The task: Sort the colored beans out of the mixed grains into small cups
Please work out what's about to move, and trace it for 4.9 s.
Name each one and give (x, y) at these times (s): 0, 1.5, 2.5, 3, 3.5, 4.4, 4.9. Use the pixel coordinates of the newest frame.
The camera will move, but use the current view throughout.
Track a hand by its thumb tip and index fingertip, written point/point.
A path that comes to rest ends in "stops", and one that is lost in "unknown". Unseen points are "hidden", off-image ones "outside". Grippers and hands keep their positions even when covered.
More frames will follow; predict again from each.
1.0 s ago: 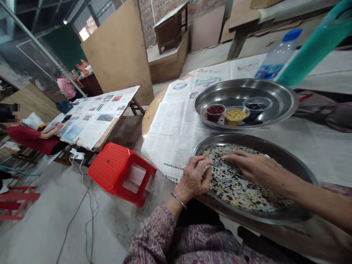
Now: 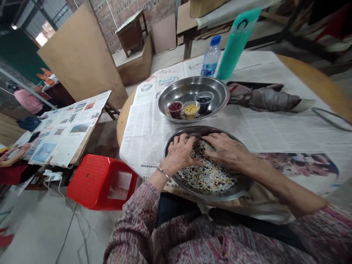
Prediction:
mixed grains and beans: (206, 167) (203, 156) (203, 158) (206, 160) (202, 162) (202, 165) (202, 160)
left hand: (200, 159)/(195, 139) (181, 164)/(183, 161) (181, 164)/(184, 164) (181, 165)/(180, 157) (180, 163)/(182, 160) stops
right hand: (205, 148)/(199, 141) (193, 172)/(189, 173) (195, 172)/(191, 175) (180, 169)/(175, 167) (216, 166)/(212, 156) (201, 149)/(191, 150) (201, 168)/(193, 167)

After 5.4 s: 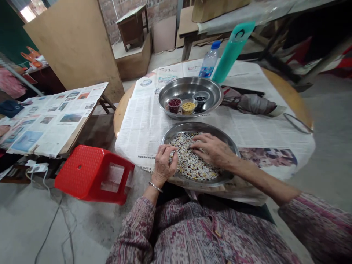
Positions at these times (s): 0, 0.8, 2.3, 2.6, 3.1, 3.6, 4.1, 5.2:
mixed grains and beans: (193, 157) (195, 157) hidden (193, 157) (196, 158) (196, 154) (196, 151) (200, 154)
left hand: (175, 153)/(179, 151) (175, 153)/(179, 151) (174, 154)/(178, 152) (175, 154)/(179, 152) (176, 154)/(180, 152) (184, 158)/(185, 149) (204, 170)/(213, 168) (189, 163)/(188, 147)
right hand: (194, 149)/(191, 150) (207, 148)/(205, 150) unknown

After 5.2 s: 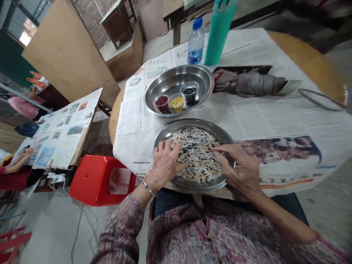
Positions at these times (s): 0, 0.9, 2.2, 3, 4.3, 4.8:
left hand: (185, 165)/(181, 149) (188, 172)/(197, 170) (192, 171)/(200, 174) (192, 159)/(191, 149) (176, 166)/(178, 166) (176, 167)/(175, 163)
right hand: (215, 153)/(210, 152) (216, 154)/(211, 153) (216, 153)/(211, 153) (221, 151)/(212, 149) (213, 164)/(208, 161) (178, 159)/(174, 162)

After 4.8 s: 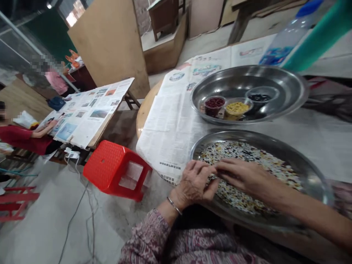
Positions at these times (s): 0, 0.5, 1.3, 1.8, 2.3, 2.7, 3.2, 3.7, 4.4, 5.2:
mixed grains and beans: (247, 176) (240, 176) (250, 171) (250, 176) (248, 174) (243, 177) (250, 173) (241, 174) (244, 174) (246, 172)
left hand: (218, 180)/(217, 176) (218, 179)/(216, 176) (221, 182)/(213, 164) (223, 182)/(214, 163) (222, 181)/(216, 164) (222, 180)/(216, 164) (222, 180)/(216, 163) (222, 180)/(217, 164) stops
right hand: (219, 171)/(211, 173) (242, 164)/(233, 162) (211, 179)/(199, 176) (205, 161)/(202, 155) (250, 201)/(243, 207) (226, 158)/(223, 151) (224, 190)/(215, 191) (247, 170)/(244, 153) (256, 195)/(249, 198) (237, 182)/(232, 187)

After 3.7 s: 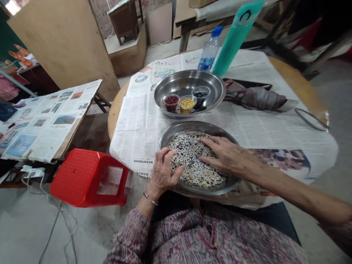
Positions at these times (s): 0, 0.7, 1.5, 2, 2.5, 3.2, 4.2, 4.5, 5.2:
left hand: (183, 166)/(178, 153) (183, 165)/(180, 154) (180, 164)/(179, 155) (191, 158)/(197, 139) (203, 156)/(206, 157) (218, 160)/(222, 156) (181, 164)/(181, 169) (185, 167)/(179, 174) (183, 167)/(181, 159)
right hand: (201, 154)/(197, 141) (208, 172)/(204, 176) (194, 165)/(192, 170) (215, 157)/(208, 156) (228, 163)/(219, 154) (235, 164)/(228, 147) (206, 160)/(203, 161) (196, 155)/(191, 154) (186, 160)/(178, 161)

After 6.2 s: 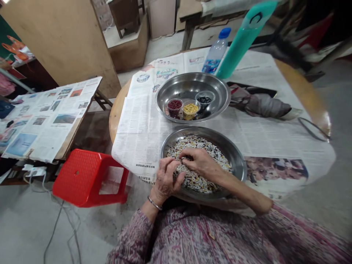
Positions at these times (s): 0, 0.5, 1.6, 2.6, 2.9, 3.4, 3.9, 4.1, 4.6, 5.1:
left hand: (182, 172)/(181, 163) (181, 171)/(179, 161) (187, 170)/(185, 154) (201, 161)/(190, 141) (209, 172)/(207, 170) (184, 169)/(183, 173) (178, 170)/(181, 173) (179, 170)/(181, 172) (183, 172)/(180, 169) (183, 173)/(180, 168)
right hand: (183, 159)/(177, 161) (195, 159)/(191, 160) (203, 155)/(191, 152) (221, 164)/(214, 158) (222, 165)/(214, 154) (203, 174)/(202, 159) (187, 158)/(180, 159) (189, 171)/(182, 171) (193, 161)/(187, 163) (184, 155)/(180, 155)

